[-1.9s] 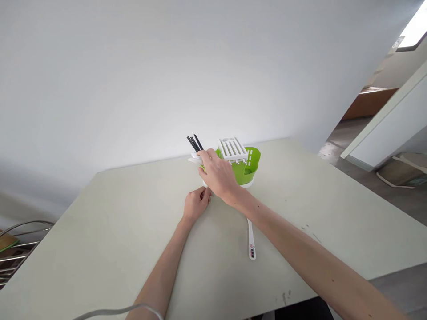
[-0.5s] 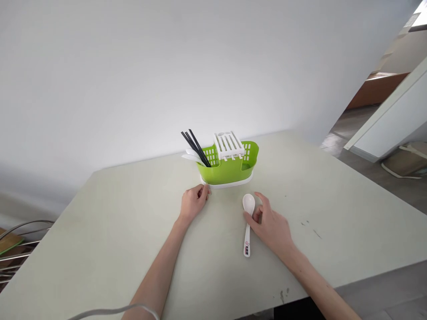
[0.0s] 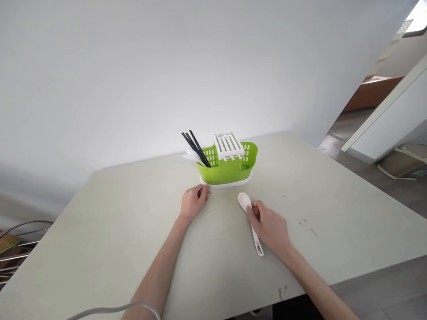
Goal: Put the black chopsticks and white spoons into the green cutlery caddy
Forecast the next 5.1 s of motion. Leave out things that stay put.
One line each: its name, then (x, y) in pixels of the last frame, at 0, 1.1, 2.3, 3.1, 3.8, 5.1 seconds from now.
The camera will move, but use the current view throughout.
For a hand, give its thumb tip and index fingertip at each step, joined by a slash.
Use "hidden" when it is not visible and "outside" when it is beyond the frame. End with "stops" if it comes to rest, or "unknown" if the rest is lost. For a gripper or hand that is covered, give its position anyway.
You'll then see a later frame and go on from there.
white spoon: (251, 221) (222, 166) (206, 169) (210, 166) hidden (213, 165)
white spoon: (190, 157) (190, 157) (190, 157) (190, 157) (190, 157) (186, 167)
right hand: (249, 207)/(252, 214) (229, 168)/(225, 166) (210, 169)/(208, 167) (213, 172)/(213, 164) (200, 178)/(193, 170) (197, 188)/(184, 164)

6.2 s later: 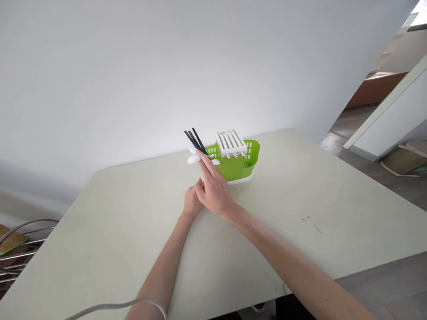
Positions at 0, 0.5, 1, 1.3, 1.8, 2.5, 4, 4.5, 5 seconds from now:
green cutlery caddy: (230, 162) (230, 162) (230, 162) (230, 162) (230, 162) (233, 162) (274, 146) stops
bunch of black chopsticks: (197, 142) (197, 142) (197, 142) (197, 142) (197, 142) (201, 143) (246, 128) stops
white spoon: (216, 162) (216, 162) (216, 162) (216, 162) (216, 162) (220, 160) (270, 143) stops
white spoon: (193, 159) (194, 162) (199, 166) (202, 164) (204, 164) (208, 162) (260, 143) stops
white spoon: (193, 150) (193, 150) (193, 150) (193, 150) (193, 150) (200, 150) (249, 135) stops
right hand: (205, 179)/(192, 152) (204, 181)/(193, 160) (202, 186)/(195, 170) (204, 189)/(195, 175) (243, 175)/(249, 160) (241, 174)/(247, 169) (285, 179)/(281, 182) (280, 184)/(277, 188) (280, 184)/(277, 189)

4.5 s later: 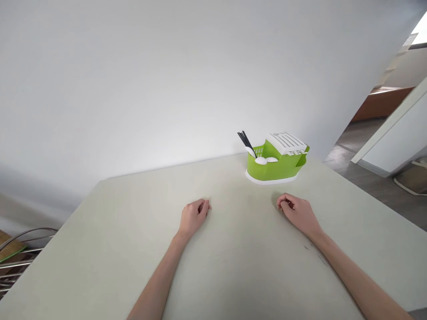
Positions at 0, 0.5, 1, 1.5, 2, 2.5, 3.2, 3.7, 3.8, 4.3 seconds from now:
green cutlery caddy: (277, 163) (277, 163) (277, 163) (277, 163) (277, 163) (277, 163) (277, 163) (277, 163) (273, 163) (262, 173)
bunch of black chopsticks: (248, 145) (248, 145) (248, 145) (248, 145) (248, 145) (248, 145) (248, 145) (248, 145) (244, 143) (231, 150)
white spoon: (272, 160) (272, 160) (272, 160) (272, 160) (272, 160) (272, 160) (272, 160) (272, 160) (269, 160) (247, 169)
white spoon: (261, 161) (261, 161) (261, 161) (261, 161) (261, 161) (261, 161) (261, 161) (261, 161) (258, 162) (235, 169)
white spoon: (251, 152) (251, 152) (251, 152) (251, 152) (251, 152) (251, 152) (251, 152) (251, 152) (248, 153) (230, 158)
right hand: (283, 204)/(279, 209) (283, 204)/(279, 210) (283, 205)/(279, 210) (283, 204)/(279, 209) (283, 204)/(279, 205) (288, 197)/(298, 175) (286, 194)/(300, 172) (287, 183)/(294, 163) (287, 183)/(291, 165) (271, 193)/(274, 183)

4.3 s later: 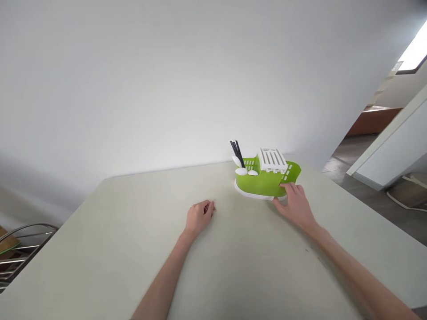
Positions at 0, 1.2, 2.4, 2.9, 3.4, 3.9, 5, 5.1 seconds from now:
green cutlery caddy: (266, 178) (242, 210) stops
bunch of black chopsticks: (238, 154) (209, 188) (223, 189) (229, 176) (160, 184) hidden (141, 259) (140, 260)
white spoon: (253, 172) (229, 218) stops
white spoon: (242, 172) (213, 221) (219, 216) stops
white spoon: (237, 162) (204, 201) (221, 191) stops
left hand: (213, 202)/(213, 214) (202, 195)/(205, 203) (212, 172)/(214, 181) (198, 145)/(202, 160) (123, 142)/(140, 161) unknown
right hand: (275, 197)/(277, 188) (265, 243)/(263, 221) (269, 245)/(263, 220) stops

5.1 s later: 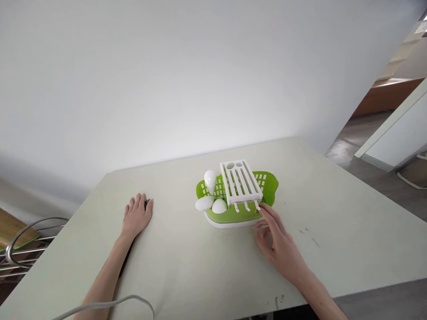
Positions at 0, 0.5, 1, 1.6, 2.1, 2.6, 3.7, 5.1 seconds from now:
white spoon: (220, 206) (220, 206) (220, 206) (219, 194) (219, 195) (220, 199) (220, 205) (220, 205)
white spoon: (205, 204) (205, 204) (205, 204) (208, 193) (209, 192) (209, 189) (163, 170) (161, 213)
white spoon: (210, 180) (210, 180) (210, 180) (215, 177) (216, 177) (215, 175) (150, 153) hidden
left hand: (151, 201)/(145, 195) (155, 200)/(149, 186) (217, 220)/(206, 166) (218, 199)/(220, 180) (221, 201)/(219, 190) (219, 198)/(222, 193) (138, 141)/(145, 160) (164, 214)/(157, 202)

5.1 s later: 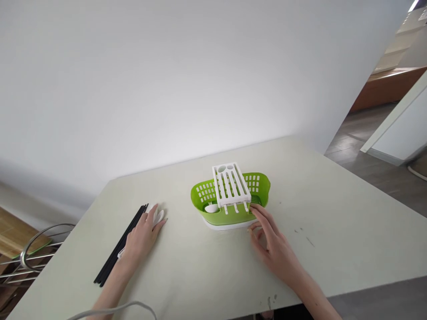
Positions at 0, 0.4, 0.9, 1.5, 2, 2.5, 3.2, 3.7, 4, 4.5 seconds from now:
white spoon: (159, 217) (161, 217) (163, 224) (163, 227) (162, 232) (162, 232) (163, 230) (164, 220) (156, 219) (148, 234)
white spoon: hidden (158, 209) (155, 214) (157, 217) (155, 218) (153, 219) (154, 219) (151, 221) (149, 223) (143, 228)
left hand: (163, 218)/(156, 206) (164, 221)/(158, 209) (161, 228)/(156, 217) (152, 241)/(154, 225) (147, 240)/(150, 226) (145, 240)/(149, 226) (156, 240)/(152, 218) (166, 229)/(164, 210) (161, 224)/(154, 207) (212, 215)/(215, 205)

